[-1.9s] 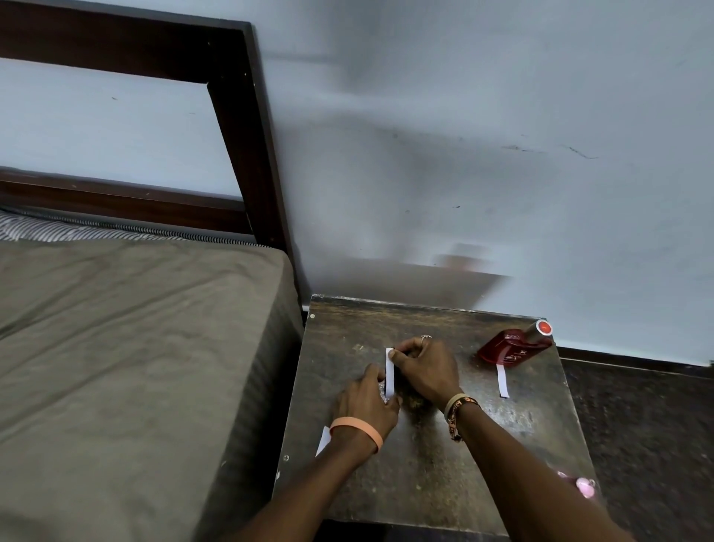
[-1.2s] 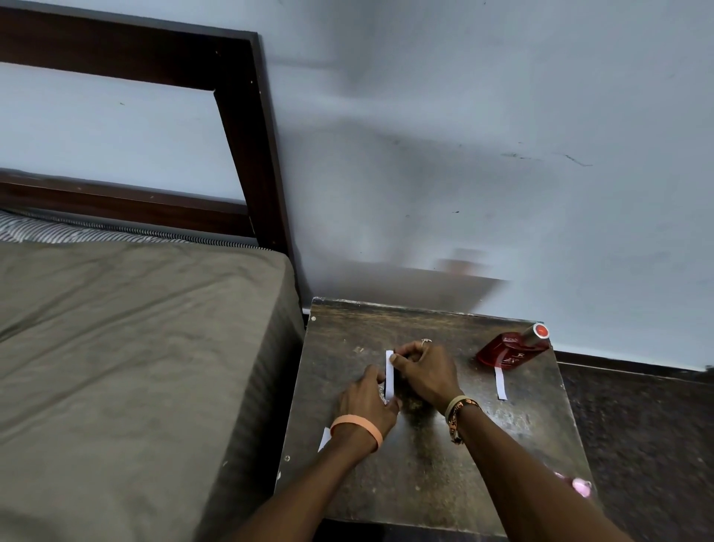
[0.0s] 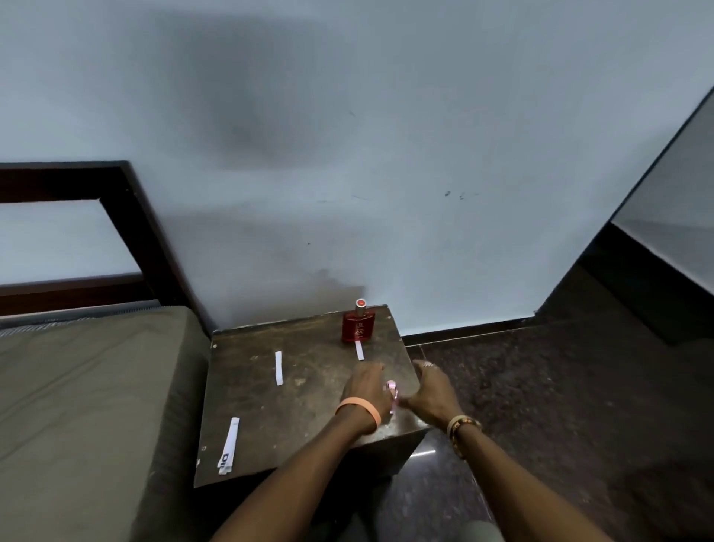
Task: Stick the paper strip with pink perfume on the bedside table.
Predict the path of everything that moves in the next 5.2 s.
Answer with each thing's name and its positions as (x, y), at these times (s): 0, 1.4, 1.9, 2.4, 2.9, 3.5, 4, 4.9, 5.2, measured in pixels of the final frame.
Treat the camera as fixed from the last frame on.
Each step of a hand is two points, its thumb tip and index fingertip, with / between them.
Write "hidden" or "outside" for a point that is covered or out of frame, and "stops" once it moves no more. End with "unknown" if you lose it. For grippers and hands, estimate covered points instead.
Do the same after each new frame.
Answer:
left hand: (390, 385)/(382, 368) (395, 386)/(399, 374) (393, 386)/(396, 370) (399, 387)/(401, 374) (399, 384)/(408, 378) (400, 387)/(397, 372) (394, 384)/(403, 378) (398, 390)/(394, 378) (401, 389)/(391, 374)
right hand: (393, 401)/(405, 374) (393, 399)/(387, 404) (392, 396)/(386, 396) (391, 398)/(384, 397) (391, 398)/(388, 401) (391, 397)/(386, 402) (390, 393)/(387, 397) (386, 396)/(384, 399) (384, 395)/(384, 406)

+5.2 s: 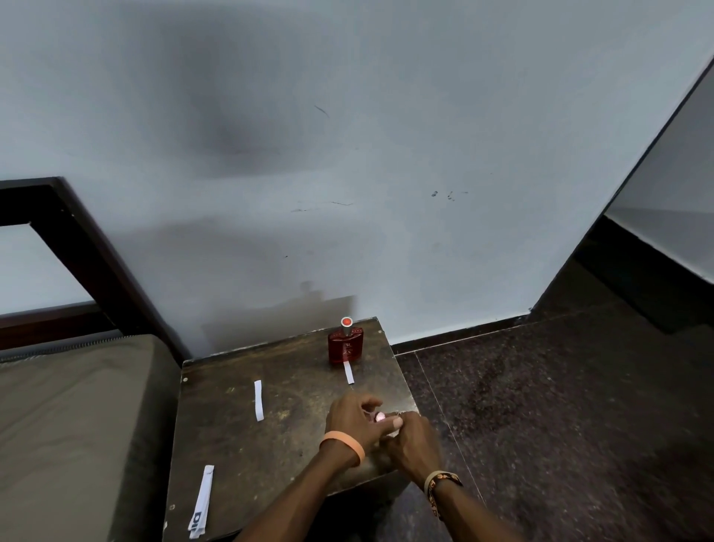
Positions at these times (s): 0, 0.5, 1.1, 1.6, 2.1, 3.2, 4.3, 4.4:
left hand: (397, 421)/(385, 403) (385, 423)/(394, 412) (392, 425)/(388, 409) (384, 426)/(384, 404) (389, 424)/(380, 403) (393, 428)/(383, 402) (382, 436)/(376, 400) (380, 447)/(363, 403)
right hand: (378, 426)/(379, 439) (378, 430)/(379, 433) (376, 435)/(375, 440) (375, 437)/(372, 432) (373, 431)/(372, 441) (374, 434)/(373, 444) (368, 438)/(365, 431) (364, 440)/(368, 427)

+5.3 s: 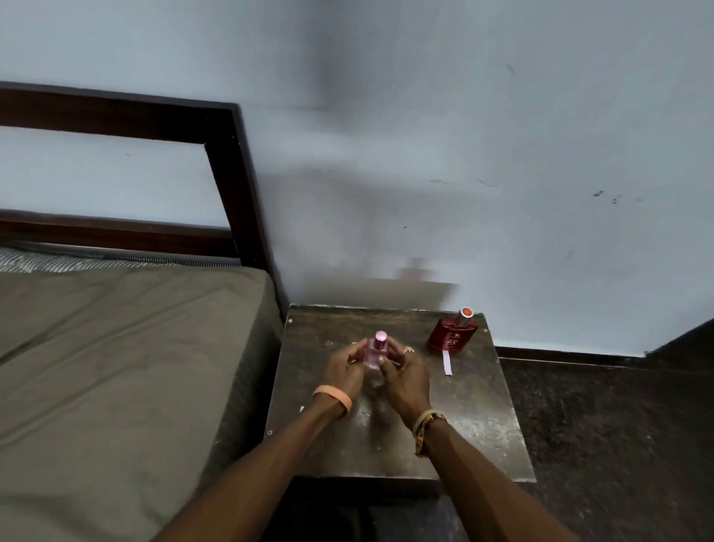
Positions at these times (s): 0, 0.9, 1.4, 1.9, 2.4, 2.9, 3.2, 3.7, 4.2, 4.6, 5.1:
pink perfume bottle: (377, 351) (357, 332) stops
bunch of printed paper strips: (296, 439) (296, 439) (296, 439) (296, 439) (296, 439) (297, 433) (298, 439) (320, 431) (432, 416) (528, 421) (513, 438)
left hand: (367, 370)/(370, 343) (343, 345)/(347, 324) (347, 351)/(349, 328) (340, 354)/(339, 330) (296, 383)/(303, 374) (290, 428)/(296, 418) (306, 436)/(293, 423) (319, 433)/(320, 415) (435, 423)/(437, 406) (529, 413)/(532, 413) (517, 438)/(516, 435)
right hand: (382, 361)/(379, 337) (359, 340)/(358, 321) (360, 342)/(359, 322) (361, 353)/(374, 325) (347, 391)/(340, 375) (294, 445)/(279, 444) (296, 444)/(291, 430) (321, 438)/(320, 430) (435, 430)/(434, 415) (539, 433)/(536, 419) (521, 450)/(519, 437)

